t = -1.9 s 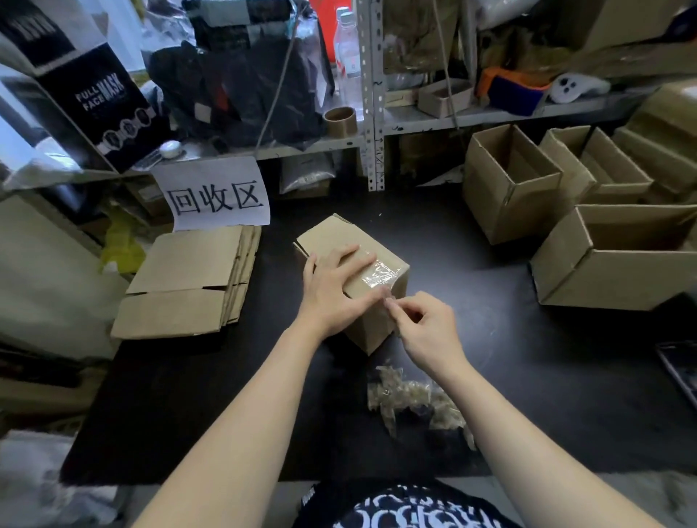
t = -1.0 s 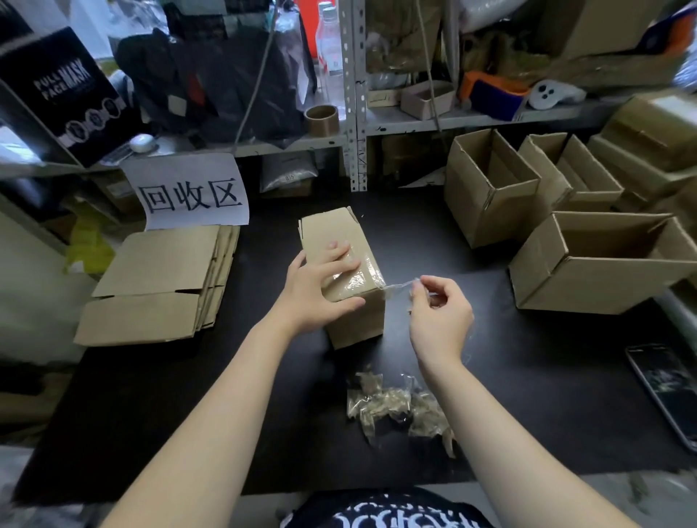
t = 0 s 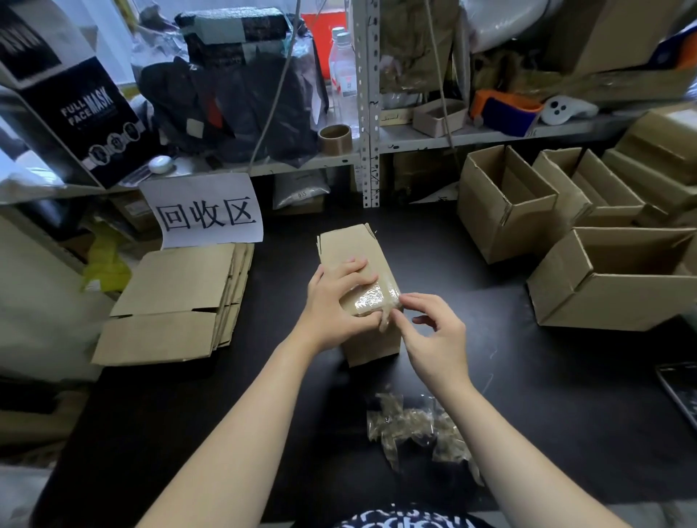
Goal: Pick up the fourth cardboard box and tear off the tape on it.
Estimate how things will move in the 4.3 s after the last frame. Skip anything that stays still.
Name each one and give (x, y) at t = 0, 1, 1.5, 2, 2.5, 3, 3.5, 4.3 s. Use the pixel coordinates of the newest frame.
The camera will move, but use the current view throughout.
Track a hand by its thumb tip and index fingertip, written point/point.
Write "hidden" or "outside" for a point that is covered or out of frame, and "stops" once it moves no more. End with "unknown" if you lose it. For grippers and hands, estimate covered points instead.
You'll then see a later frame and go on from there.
small taped cardboard box: (360, 294) (361, 295) (359, 294) (362, 290) (363, 289) (361, 289) (363, 283) (385, 287)
clear tape strip: (388, 312) (406, 299) (401, 306) (412, 282) (405, 305) (405, 284) (430, 341) hidden
left hand: (383, 314)/(376, 276) (379, 315)/(374, 277) (377, 314)/(373, 276) (368, 318)/(374, 282) (370, 317)/(369, 261) (370, 317)/(368, 257) (367, 313)/(373, 259) (388, 277)/(385, 262)
right hand: (396, 314)/(397, 301) (416, 301)/(411, 297) (391, 313)/(400, 298) (434, 280)/(430, 287) (421, 308)/(402, 298) (416, 296)/(413, 287) (441, 353)/(435, 339) (405, 332)/(414, 312)

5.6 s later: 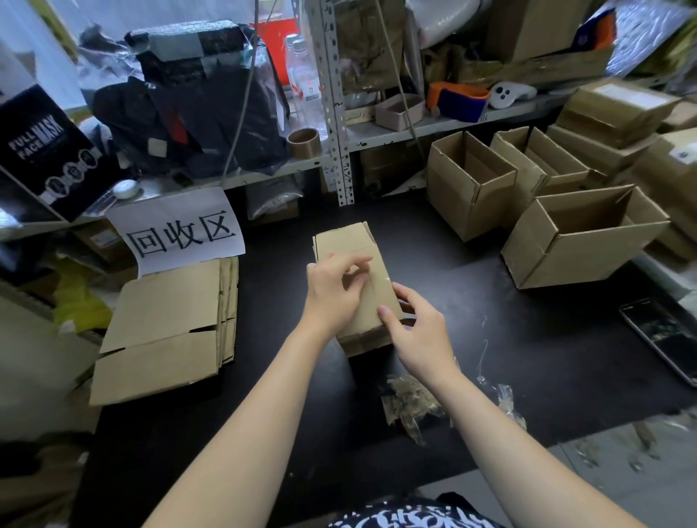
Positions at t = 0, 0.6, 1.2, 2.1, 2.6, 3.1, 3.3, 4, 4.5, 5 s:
left hand: (360, 276)/(371, 262) (360, 274)/(367, 273) (363, 278)/(369, 276) (366, 282)/(372, 278) (370, 278)/(374, 274) (350, 262)/(365, 259) (339, 272)/(336, 255) (359, 281)/(359, 280) (364, 267)/(369, 267) (355, 260)/(362, 261)
right hand: (383, 306)/(388, 284) (383, 304)/(390, 283) (387, 311)/(392, 288) (388, 316)/(395, 291) (389, 312)/(397, 287) (386, 306)/(397, 280) (389, 307)/(392, 277) (383, 289)/(388, 269) (378, 282)/(382, 266) (375, 271)/(375, 260)

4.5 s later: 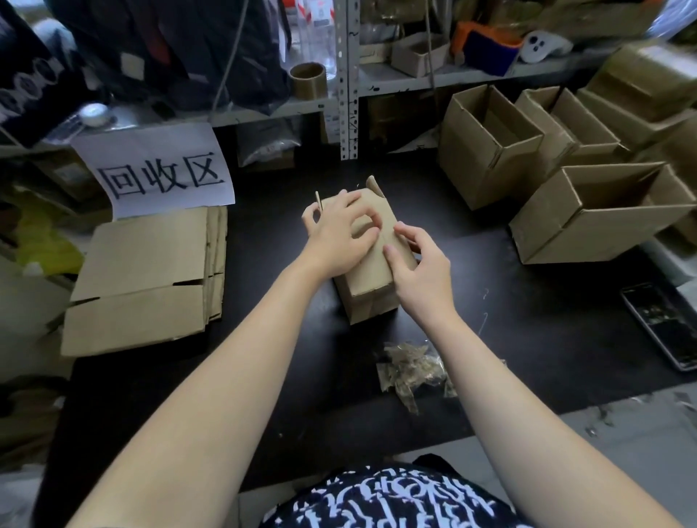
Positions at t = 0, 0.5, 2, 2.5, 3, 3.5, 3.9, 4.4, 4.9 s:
small taped cardboard box: (365, 253) (364, 247) (361, 245) (350, 252) (350, 255) (355, 254) (352, 250) (338, 253) (325, 246)
long clear tape strip: hidden hidden hidden (361, 235) (394, 251) (426, 320) (432, 325) (389, 293) (359, 265)
left hand: (374, 228)/(380, 228) (364, 220)/(372, 221) (366, 213)/(367, 222) (363, 244)/(354, 213) (381, 271)/(348, 211) (379, 263)/(346, 209) (398, 317)/(379, 248) (358, 273)/(351, 221) (340, 252)/(329, 200)
right hand: (389, 246)/(393, 228) (385, 234)/(386, 221) (383, 233)/(385, 217) (366, 236)/(360, 235) (411, 242)/(403, 240) (453, 335)/(452, 324) (452, 336)/(452, 309) (406, 289)/(428, 253) (361, 268)/(363, 262)

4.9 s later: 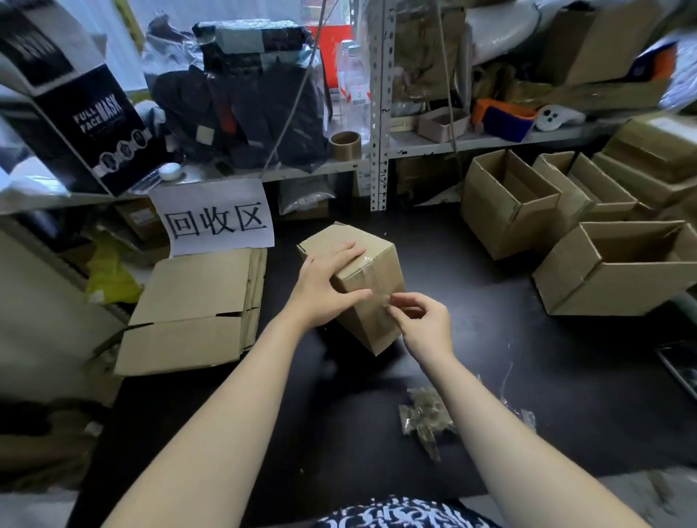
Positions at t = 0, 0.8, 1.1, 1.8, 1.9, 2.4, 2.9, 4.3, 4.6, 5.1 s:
small taped cardboard box: (355, 286) (352, 282) (350, 300) (356, 298) (355, 298) (355, 300) (358, 309) stops
long clear tape strip: (386, 305) (385, 282) (387, 289) (424, 330) (427, 346) (439, 399) hidden hidden hidden hidden
left hand: (369, 292)/(360, 246) (330, 257)/(310, 233) (317, 276)/(292, 258) (317, 272)/(310, 255) (317, 272)/(311, 255) (318, 276)/(311, 259) (327, 290)/(316, 273) (376, 275)/(377, 281) stops
right hand: (387, 308)/(389, 302) (403, 281)/(402, 285) (396, 290)/(397, 289) (433, 357)/(428, 357) (435, 377)/(432, 376) (429, 438)/(435, 428) (431, 401)/(431, 386) (404, 350)/(416, 322) (401, 344)/(412, 313) (403, 343)/(411, 315)

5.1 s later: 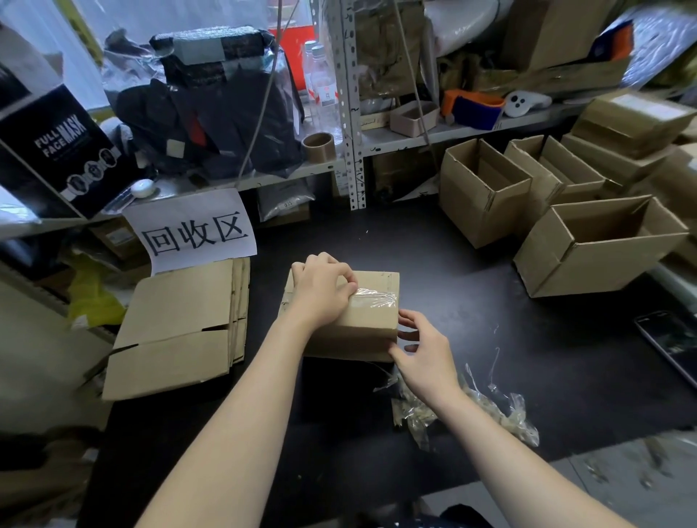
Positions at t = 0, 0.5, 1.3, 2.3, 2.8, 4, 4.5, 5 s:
small taped cardboard box: (344, 314) (342, 313) (344, 320) (359, 324) (348, 317) (333, 316) (340, 314) (342, 311)
left hand: (352, 275)/(354, 279) (348, 279)/(349, 287) (358, 288)/(361, 298) (339, 308)/(332, 285) (336, 300)/(328, 260) (362, 341)/(342, 299) (374, 343)/(347, 297) (376, 345)/(350, 294)
right hand: (388, 341)/(393, 313) (392, 341)/(395, 311) (396, 344)/(395, 316) (394, 301)/(390, 305) (376, 313)/(369, 310) (372, 341)/(373, 343) (380, 339)/(380, 340) (386, 338)/(389, 324)

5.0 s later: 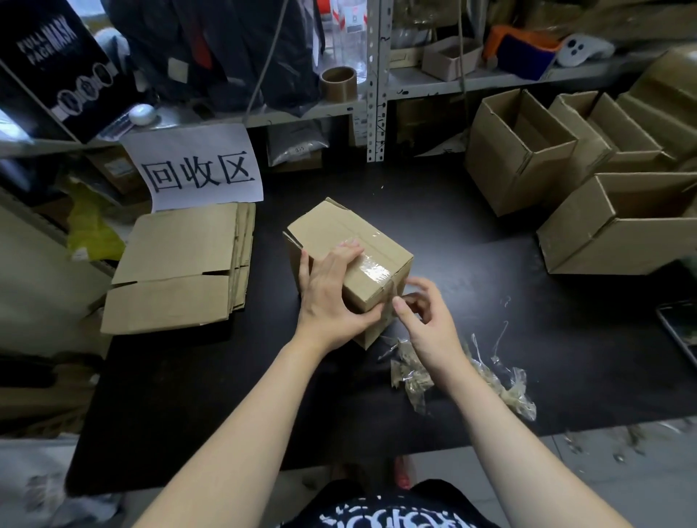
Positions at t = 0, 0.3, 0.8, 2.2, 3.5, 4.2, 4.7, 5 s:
small taped cardboard box: (351, 268) (350, 270) (351, 269) (354, 267) (369, 268) (375, 269) (375, 265) (380, 263)
thin clear tape strip: (382, 278) (383, 275) (388, 274) (387, 273) (402, 271) (400, 272) (400, 262) (414, 257)
left hand: (383, 306)/(361, 250) (382, 305)/(360, 247) (382, 304)/(364, 249) (387, 300)/(366, 256) (405, 299)/(384, 239) (408, 292)/(391, 234) (409, 272)/(386, 221) (428, 280)/(394, 226)
right hand: (395, 300)/(399, 286) (396, 293)/(395, 299) (402, 292)/(398, 299) (397, 281)/(399, 300) (407, 280)/(411, 301) (404, 289)/(410, 308) (404, 274)/(411, 296) (424, 265)/(436, 250)

